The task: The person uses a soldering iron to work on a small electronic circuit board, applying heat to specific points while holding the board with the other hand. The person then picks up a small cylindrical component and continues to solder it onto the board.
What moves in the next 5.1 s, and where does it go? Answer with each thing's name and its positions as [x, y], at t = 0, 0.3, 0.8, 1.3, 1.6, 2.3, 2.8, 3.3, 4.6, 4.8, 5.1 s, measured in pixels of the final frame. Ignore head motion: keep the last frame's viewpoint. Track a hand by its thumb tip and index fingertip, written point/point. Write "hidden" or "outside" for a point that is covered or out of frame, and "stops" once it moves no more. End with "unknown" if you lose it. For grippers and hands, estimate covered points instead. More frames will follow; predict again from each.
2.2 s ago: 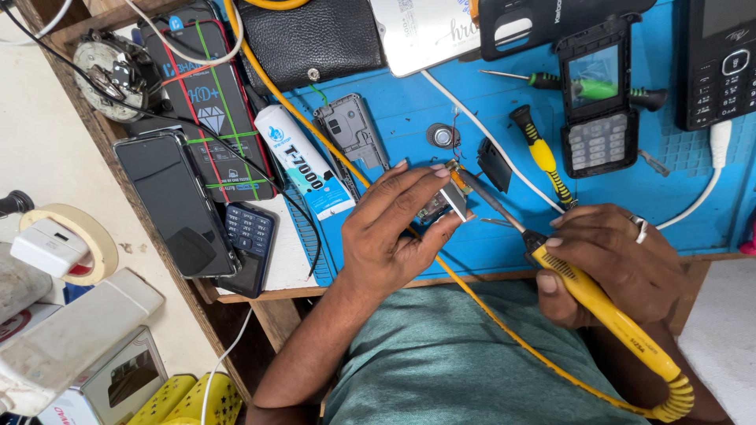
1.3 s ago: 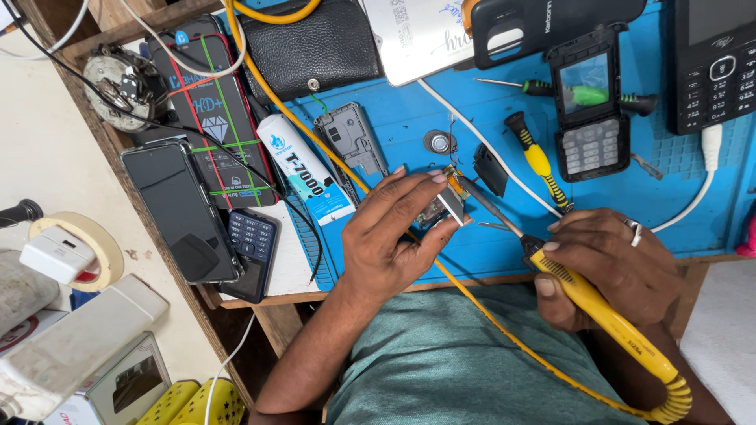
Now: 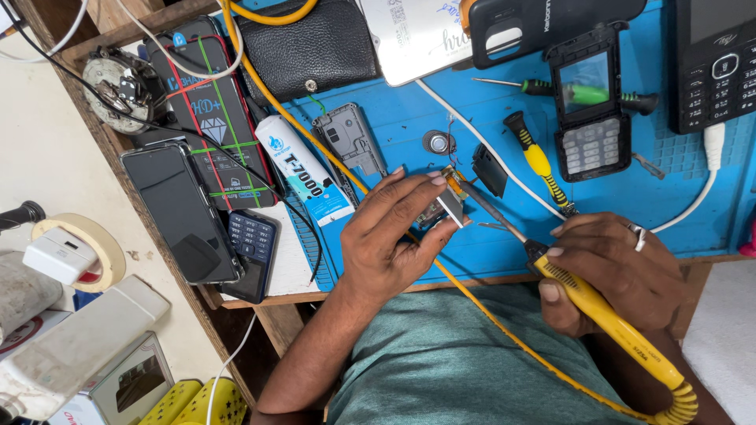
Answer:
yellow soldering iron: [578, 292] [576, 293] [586, 299] [577, 293] [576, 294] [603, 310] [603, 311] [617, 309] [580, 290] stops
small phone circuit board with screen: [442, 204] [441, 207] [441, 207] [441, 206] [440, 207] [446, 200] [454, 196] [471, 194] [459, 192] stops
left hand: [461, 228]/[442, 187] [459, 228]/[442, 191] [457, 227]/[439, 191] [456, 225]/[440, 188] [456, 226]/[438, 189] [472, 236]/[446, 184] [458, 201]/[454, 146] [455, 190]/[448, 158] [448, 195]/[430, 176] stops
right hand: [541, 268]/[557, 256] [540, 269]/[554, 256] [548, 277]/[566, 261] [541, 270]/[557, 258] [541, 271]/[557, 259] [565, 287]/[581, 268] [570, 289]/[582, 272] [583, 290]/[595, 270] [541, 263]/[563, 253] stops

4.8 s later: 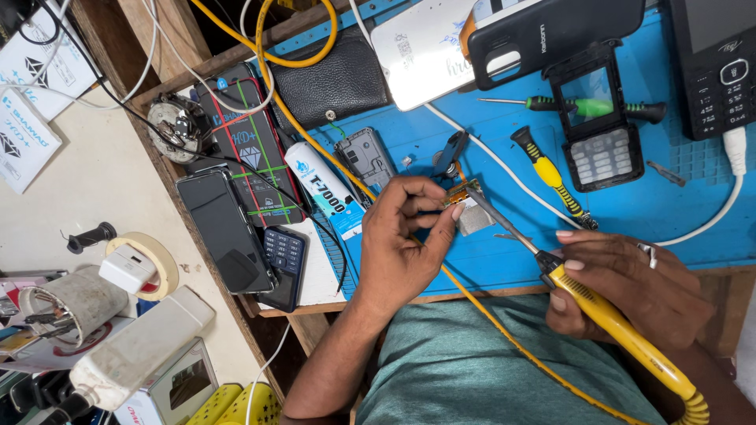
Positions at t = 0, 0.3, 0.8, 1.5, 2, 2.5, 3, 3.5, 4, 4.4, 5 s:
yellow soldering iron: [589, 301] [590, 301] [591, 300] [618, 296] [641, 294] [696, 346] [684, 329] [628, 320] [627, 313] [643, 302] [653, 287]
small phone circuit board with screen: [468, 208] [469, 208] [468, 206] [472, 207] [471, 211] [504, 258] [493, 245] [437, 224] [414, 247] [382, 252] [443, 201]
left hand: [457, 211]/[440, 193] [457, 210]/[439, 193] [457, 208]/[436, 198] [462, 210]/[439, 185] [468, 215]/[443, 181] [431, 225]/[423, 217] [492, 288]/[493, 234] [440, 247]/[434, 215] [389, 243]/[405, 215] [391, 265]/[376, 224] [452, 229]/[440, 174]
right hand: [550, 270]/[566, 262] [549, 272]/[569, 263] [550, 271]/[570, 262] [589, 280]/[601, 258] [608, 275]/[643, 261] [664, 338]/[716, 319] [664, 363]/[698, 314] [600, 358]/[632, 316] [580, 335]/[631, 313] [561, 289]/[642, 291] [582, 282]/[651, 287]

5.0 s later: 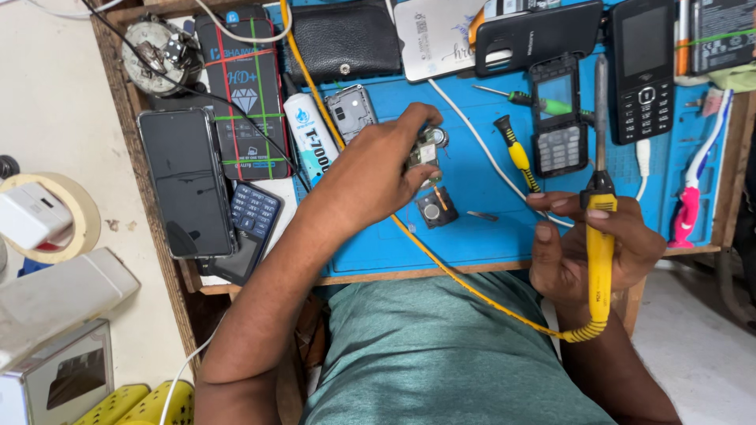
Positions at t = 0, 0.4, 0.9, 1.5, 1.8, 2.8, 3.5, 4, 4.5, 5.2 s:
yellow soldering iron: [601, 215] [621, 215] [626, 214] [608, 212] [603, 213] [674, 211] [551, 180] [539, 192] [523, 193] [547, 186]
small phone circuit board with screen: [424, 159] [423, 169] [415, 161] [433, 186] stops
small round speaker with wires: [438, 137] [438, 137] [438, 137] [429, 137] hidden hidden [425, 201] [464, 201] hidden hidden
left hand: [441, 173]/[439, 119] [422, 168]/[430, 125] [384, 153]/[406, 118] [398, 163]/[411, 138] [419, 177]/[453, 158] [455, 141]/[464, 121] [478, 189]/[479, 167] [470, 226]/[473, 197] [457, 232]/[461, 214] [471, 198]/[476, 192]
right hand: [545, 221]/[601, 213] [557, 221]/[615, 214] [562, 220]/[621, 220] [559, 216]/[607, 208] [551, 216]/[601, 220] [635, 233]/[671, 215] [492, 200]/[551, 177] [495, 200]/[541, 190] [490, 201]/[523, 199] [507, 194]/[547, 183]

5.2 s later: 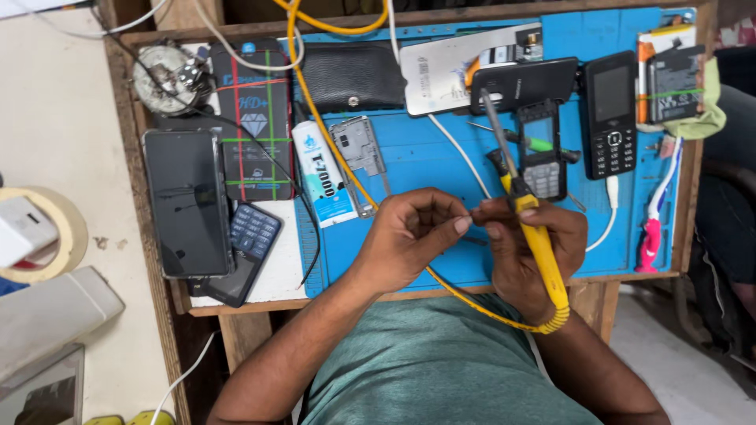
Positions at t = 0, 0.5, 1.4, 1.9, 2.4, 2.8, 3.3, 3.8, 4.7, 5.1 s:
yellow soldering iron: [528, 215] [526, 222] [503, 221] [449, 222] [491, 213] [506, 217] [524, 228] [546, 237] [503, 224] [500, 222]
small phone circuit board with screen: [425, 214] [425, 214] [425, 214] [425, 230] [446, 221] [448, 218] [449, 211] stops
small round speaker with wires: hidden hidden hidden hidden hidden hidden [398, 235] [405, 240] [421, 249] [423, 253]
left hand: [463, 224]/[466, 219] [469, 231]/[471, 228] [410, 278]/[404, 266] [394, 259]/[389, 244] [406, 242]/[397, 227] [406, 237]/[397, 221] [410, 243]/[405, 216] [418, 247]/[411, 222] [438, 261]/[431, 229] [441, 260]/[433, 243]
right hand: [494, 221]/[528, 212] [486, 226]/[526, 215] [462, 243]/[481, 234] [440, 251]/[440, 236] [459, 240]/[479, 225] [464, 247]/[493, 235] [469, 254]/[512, 243] [500, 281]/[527, 247] [454, 250]/[498, 222] [454, 244]/[496, 221]

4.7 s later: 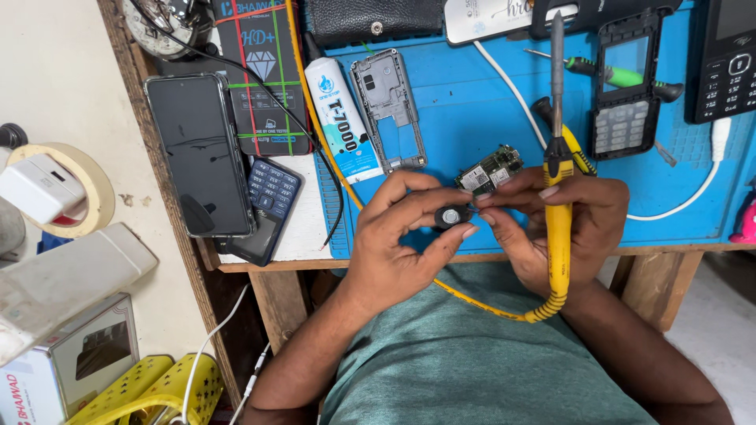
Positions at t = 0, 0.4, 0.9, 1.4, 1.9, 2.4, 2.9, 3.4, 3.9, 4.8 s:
yellow soldering iron: [558, 189] [553, 185] [559, 185] [553, 186] [553, 184] [560, 179] [544, 190] [594, 190] [613, 202] outside
small round speaker with wires: [450, 216] [453, 220] [451, 218] [450, 216] [448, 213] [439, 221] [436, 226] [434, 211] [433, 198] [444, 266]
left hand: [471, 232]/[465, 193] [474, 229]/[466, 208] [459, 212]/[453, 202] [460, 217]/[455, 204] [468, 215]/[470, 194] [466, 220]/[465, 216] [461, 227]/[460, 215] [450, 205]/[440, 178] [449, 206]/[435, 180] [398, 297]/[381, 285]
right hand: [491, 217]/[551, 186] [492, 210]/[548, 184] [488, 213]/[549, 186] [483, 214]/[542, 192] [489, 208]/[544, 189] [496, 208]/[546, 185] [488, 217]/[530, 199] [534, 209]/[580, 197] [554, 227]/[597, 209] outside

